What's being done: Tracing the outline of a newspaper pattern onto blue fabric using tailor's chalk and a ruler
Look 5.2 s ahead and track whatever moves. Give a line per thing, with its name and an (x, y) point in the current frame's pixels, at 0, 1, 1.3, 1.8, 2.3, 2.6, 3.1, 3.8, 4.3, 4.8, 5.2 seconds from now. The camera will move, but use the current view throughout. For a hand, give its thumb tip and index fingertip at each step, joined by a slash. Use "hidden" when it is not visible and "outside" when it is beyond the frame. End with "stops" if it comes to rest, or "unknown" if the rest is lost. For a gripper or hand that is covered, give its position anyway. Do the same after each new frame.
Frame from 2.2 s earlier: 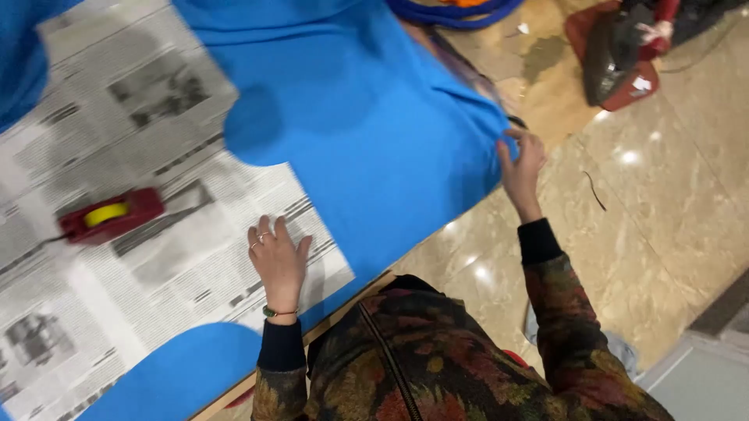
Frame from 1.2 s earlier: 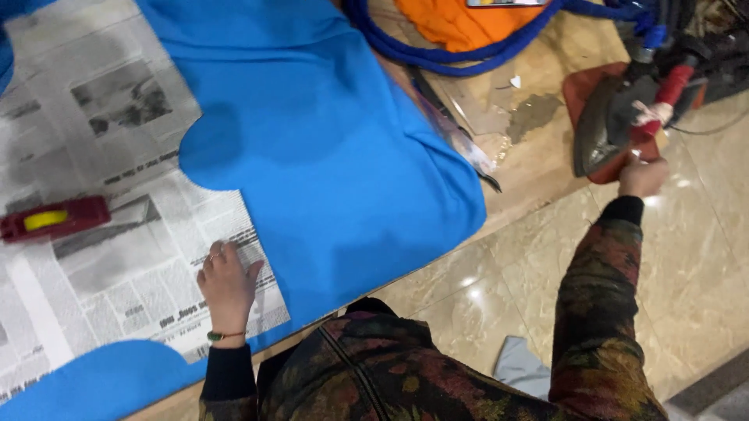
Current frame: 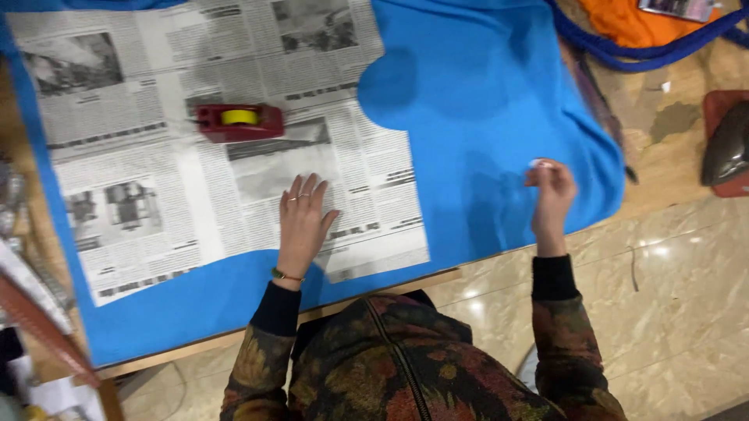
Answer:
white tailor's chalk: (537, 164) (359, 108) (352, 97) (344, 93) (353, 97) (359, 100) (359, 102) (354, 95) (355, 102) (359, 102) (352, 100)
left hand: (337, 213)/(325, 184) (363, 151)/(357, 117) (363, 151)/(356, 119) (368, 153)/(357, 122) (369, 156)/(357, 119) (369, 158)/(359, 117) (367, 164)/(358, 116) (367, 166)/(359, 119) stops
right hand: (541, 163)/(541, 164) (361, 107)/(365, 102) (356, 96)/(358, 92) (350, 92)/(350, 88) (368, 102)/(370, 106) (363, 102)/(364, 99) (365, 104)/(366, 101) (361, 94)/(362, 93) (361, 103)/(361, 101) (364, 104)/(367, 101) (360, 101)/(361, 98)

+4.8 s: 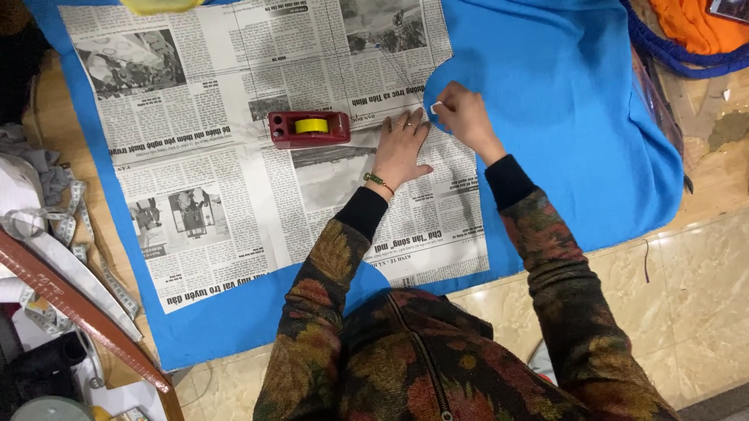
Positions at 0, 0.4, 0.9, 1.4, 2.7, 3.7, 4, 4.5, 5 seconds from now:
white tailor's chalk: (437, 108) (428, 106) (428, 84) (427, 100) (422, 98) (429, 100) (421, 95) (436, 114) (433, 113)
left hand: (430, 170)/(428, 124) (429, 171)/(427, 125) (429, 171)/(426, 125) (428, 172)/(427, 124) (426, 171)/(427, 125) (425, 170)/(427, 123) (426, 170)/(426, 126) (442, 168)/(426, 130) (448, 172)/(435, 131)
right hand: (435, 108)/(438, 104) (429, 105)/(431, 101) (431, 78)/(433, 87) (427, 101)/(426, 97) (422, 99)/(421, 95) (429, 100)/(428, 98) (420, 100)/(421, 97) (436, 115)/(436, 109) (432, 114)/(432, 107)

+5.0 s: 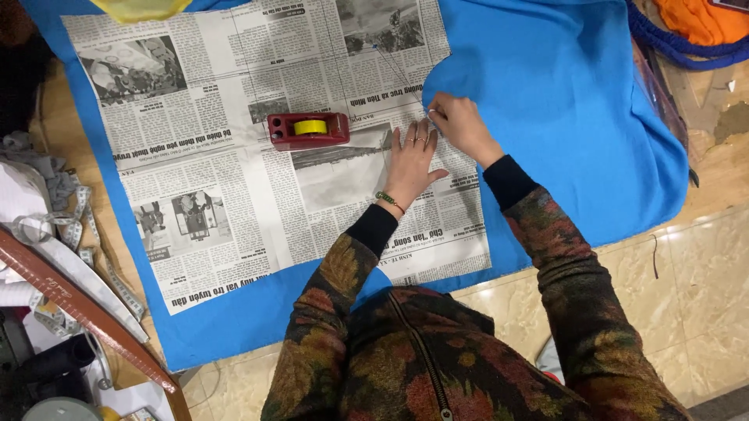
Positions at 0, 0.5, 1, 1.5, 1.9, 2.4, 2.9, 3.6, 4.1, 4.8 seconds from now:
white tailor's chalk: (432, 112) (447, 121) (440, 118) (460, 127) (451, 125) (466, 128) (460, 130) (476, 135) (475, 129) (481, 157)
left hand: (449, 170)/(434, 130) (452, 171)/(435, 130) (461, 174)/(445, 133) (480, 180)/(458, 144) (482, 179)/(461, 144) (480, 176)/(460, 143) (480, 172)/(464, 141) (466, 167)/(465, 139) (466, 175)/(464, 138) (470, 176)/(467, 146)
right hand: (431, 113)/(431, 107) (445, 121)/(443, 115) (439, 120)/(438, 116) (456, 129)/(456, 124) (449, 127)/(447, 122) (466, 130)/(463, 125) (460, 130)/(455, 126) (478, 133)/(477, 128) (477, 130)/(476, 126) (483, 159)/(482, 153)

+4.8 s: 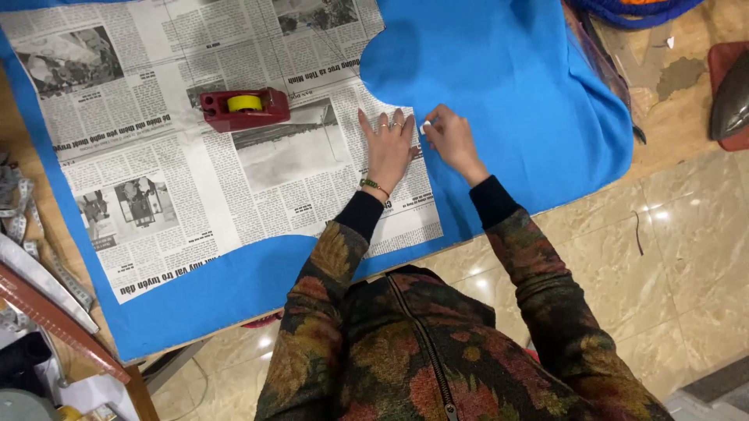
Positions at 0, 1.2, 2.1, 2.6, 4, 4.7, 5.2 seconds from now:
white tailor's chalk: (425, 126) (601, 114) (633, 110) (649, 109) (586, 35) (694, 196) (472, 264)
clear plastic ruler with red markings: (600, 64) (600, 64) (600, 64) (600, 64) (583, 26) (677, 121) (441, 169)
left hand: (417, 148)/(411, 117) (411, 142)/(403, 115) (415, 137)/(402, 114) (415, 137)/(402, 114) (407, 138)/(406, 114) (401, 145)/(398, 117) (392, 143)/(394, 127)
right hand: (426, 128)/(425, 122) (600, 109)/(606, 113) (643, 67)/(648, 66) (642, 114)/(655, 107) (573, 39)/(602, 38) (685, 189)/(689, 204) (460, 261)/(464, 260)

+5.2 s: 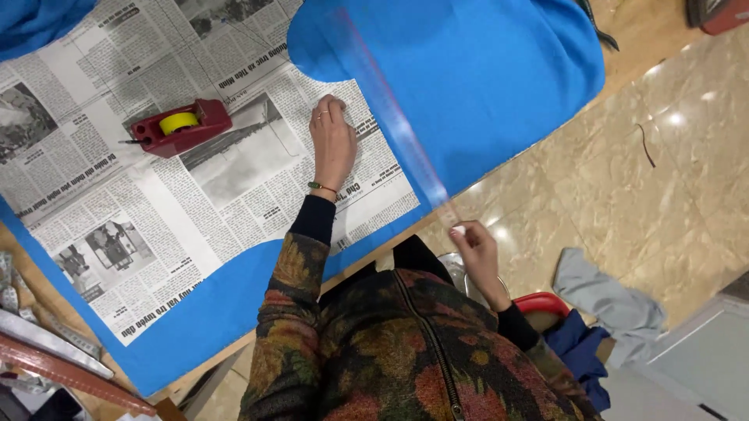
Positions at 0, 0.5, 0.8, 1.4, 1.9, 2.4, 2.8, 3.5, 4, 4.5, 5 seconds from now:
white tailor's chalk: (459, 230) (432, 242) (432, 241) (431, 240) (447, 210) (411, 155) (383, 113) (392, 129) (399, 141) (389, 132) (397, 146)
clear plastic ruler with red markings: (404, 140) (387, 166) (387, 166) (388, 167) stops
left hand: (349, 126)/(345, 108) (367, 128)/(352, 99) (370, 135)/(353, 98) (380, 143)/(354, 96) (381, 144)/(354, 95) (380, 144)/(354, 98) (378, 146)/(353, 100) (377, 150)/(351, 103) (383, 152)/(362, 116) (381, 156)/(363, 117) (386, 161)/(362, 116)
right hand: (446, 230)/(450, 228) (423, 243)/(426, 241) (422, 242)/(424, 241) (425, 240)/(428, 244) (441, 212)/(441, 214) (409, 154)/(407, 152) (384, 110)/(385, 105) (384, 128)/(385, 129) (401, 141)/(400, 133) (391, 131)/(390, 124) (393, 147)/(394, 144)

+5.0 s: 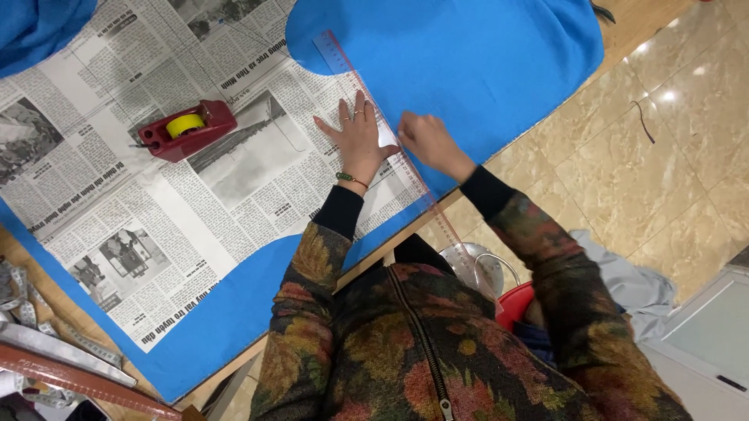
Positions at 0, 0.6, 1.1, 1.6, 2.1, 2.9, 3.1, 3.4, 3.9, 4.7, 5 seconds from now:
white tailor's chalk: (405, 133) (416, 149) (432, 189) (448, 225) (487, 201) (422, 179) (424, 174) (423, 176) (425, 173) (426, 166) (427, 167)
clear plastic ruler with red markings: (400, 158) (401, 159) (401, 157) (403, 158) (394, 173) (374, 211) (374, 212) (375, 215) stops
left hand: (395, 148)/(368, 105) (414, 175)/(389, 135) (416, 175)/(388, 133) (417, 173)/(388, 131) (441, 206)/(423, 167) (345, 240)/(332, 231) (341, 243)/(333, 235) (339, 244)/(329, 237) stops
right hand: (401, 134)/(401, 131) (414, 149)/(415, 143) (441, 197)/(444, 200) (445, 230)/(441, 232) (486, 203)/(486, 201) (421, 177)/(424, 178) (424, 172)/(427, 172) (424, 172)/(427, 174) (426, 170)/(429, 172) (428, 160)/(431, 163) (428, 161)/(431, 163)

